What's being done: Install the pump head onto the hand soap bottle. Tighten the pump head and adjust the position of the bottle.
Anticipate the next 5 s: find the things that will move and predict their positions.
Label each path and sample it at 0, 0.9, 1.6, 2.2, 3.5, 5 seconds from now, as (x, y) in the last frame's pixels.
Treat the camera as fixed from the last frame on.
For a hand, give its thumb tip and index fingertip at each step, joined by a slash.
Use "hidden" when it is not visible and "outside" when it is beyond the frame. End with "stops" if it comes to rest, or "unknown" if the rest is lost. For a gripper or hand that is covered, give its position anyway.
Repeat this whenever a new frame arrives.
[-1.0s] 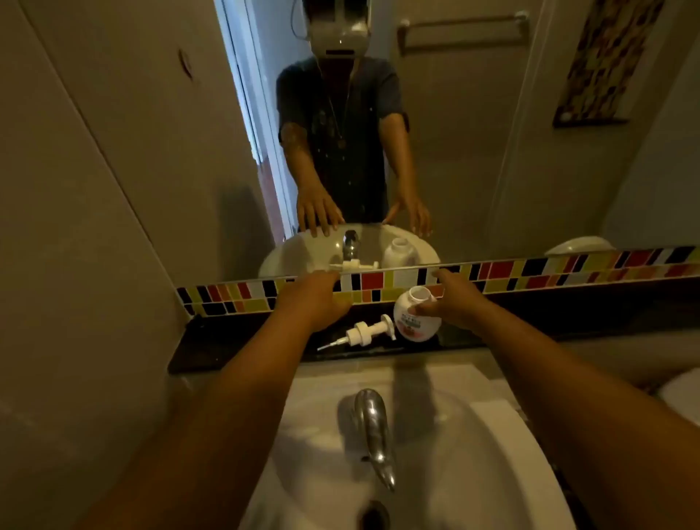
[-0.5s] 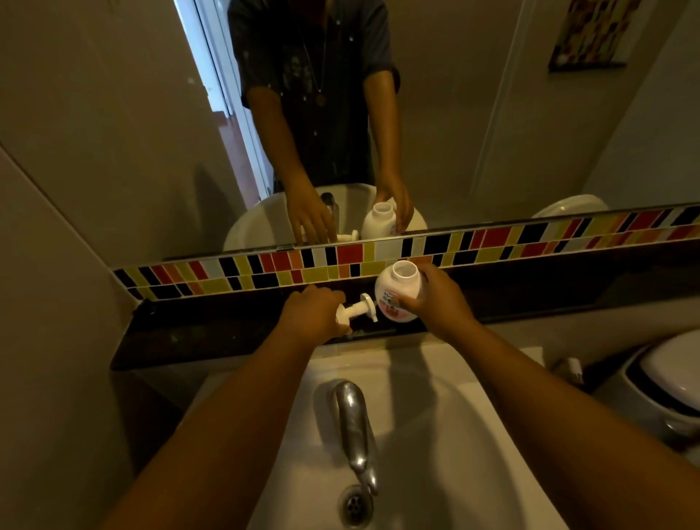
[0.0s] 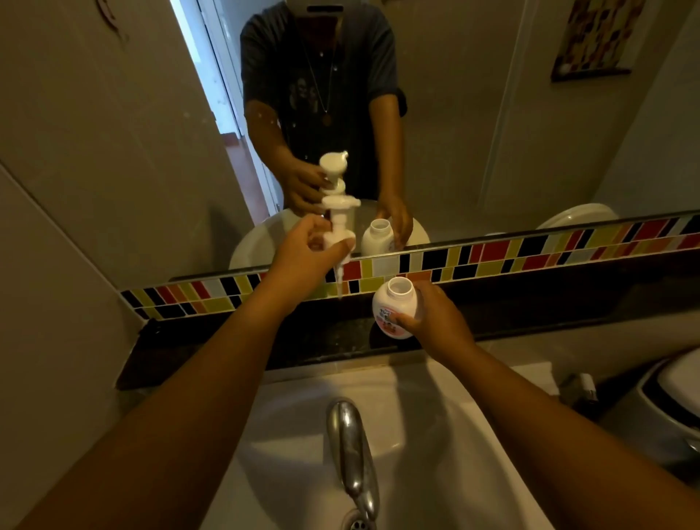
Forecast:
white soap pump head: (340, 234) (398, 262) (393, 277) (386, 277) (382, 277) (339, 277)
white hand soap bottle with pink label: (395, 309) (392, 310) (391, 312) (386, 312) (383, 312) (349, 311)
left hand: (351, 237)/(338, 222) (405, 277)/(393, 250) (402, 296)/(392, 267) (399, 295)/(386, 270) (389, 300)/(383, 270) (350, 314)/(339, 287)
right hand: (386, 317)/(405, 287) (386, 314)/(405, 286) (384, 313)/(401, 285) (380, 313)/(394, 284) (382, 315)/(384, 281) (337, 277)/(333, 251)

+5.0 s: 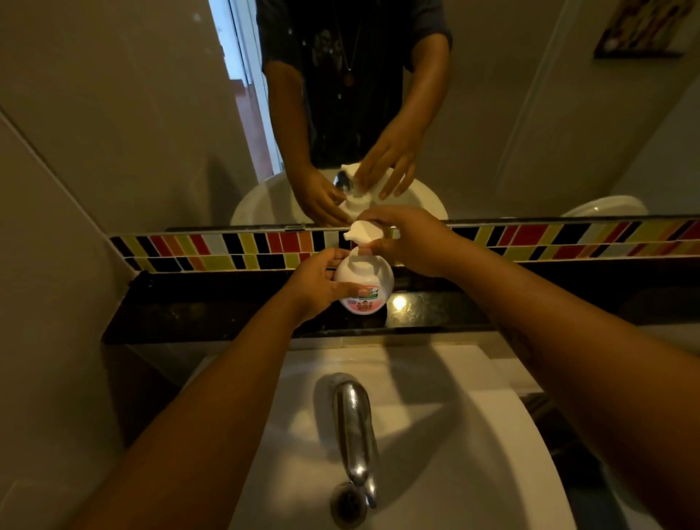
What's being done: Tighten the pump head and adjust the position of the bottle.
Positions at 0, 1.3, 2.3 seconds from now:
white soap pump head: (364, 246) (363, 247) (349, 228)
white hand soap bottle with pink label: (365, 285) (364, 284) (351, 269)
left hand: (367, 288)/(355, 257) (365, 290)/(356, 257) (343, 277)/(335, 247)
right hand: (360, 246)/(356, 216) (367, 242)/(355, 209) (361, 277)/(367, 247)

